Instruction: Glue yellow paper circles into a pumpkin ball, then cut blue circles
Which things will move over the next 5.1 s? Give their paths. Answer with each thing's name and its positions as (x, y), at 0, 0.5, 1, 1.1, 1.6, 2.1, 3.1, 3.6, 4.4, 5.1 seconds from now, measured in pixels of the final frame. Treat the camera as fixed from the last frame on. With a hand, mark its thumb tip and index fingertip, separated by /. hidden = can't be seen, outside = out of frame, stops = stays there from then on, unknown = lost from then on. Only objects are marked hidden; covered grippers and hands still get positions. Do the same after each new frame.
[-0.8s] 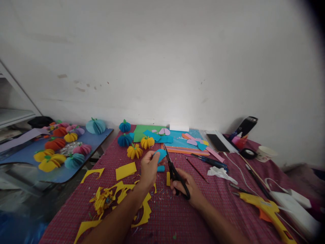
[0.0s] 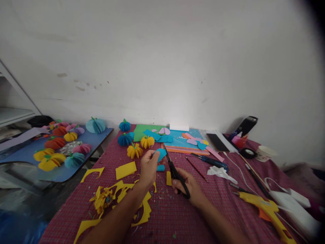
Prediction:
black-handled scissors: (174, 173) (175, 173) (176, 172) (177, 171) (179, 168) (176, 171) (176, 171) (179, 169) (183, 166) (186, 174)
rounded blue paper cutout: (161, 155) (161, 154) (160, 153) (160, 154) (163, 156) (161, 155) (161, 155) (162, 155) (164, 157) (172, 165)
left hand: (160, 152)/(159, 155) (160, 151)/(159, 155) (160, 150)/(158, 154) (161, 150)/(158, 155) (163, 153)/(161, 156) (161, 151)/(158, 155) (161, 151)/(157, 155) (162, 152)/(159, 156) (163, 153)/(161, 157) (172, 162)/(170, 167)
right hand: (172, 180)/(169, 175) (173, 180)/(170, 175) (174, 180)/(171, 176) (175, 179)/(173, 175) (180, 174)/(176, 172) (176, 176)/(173, 176) (176, 177)/(174, 177) unknown

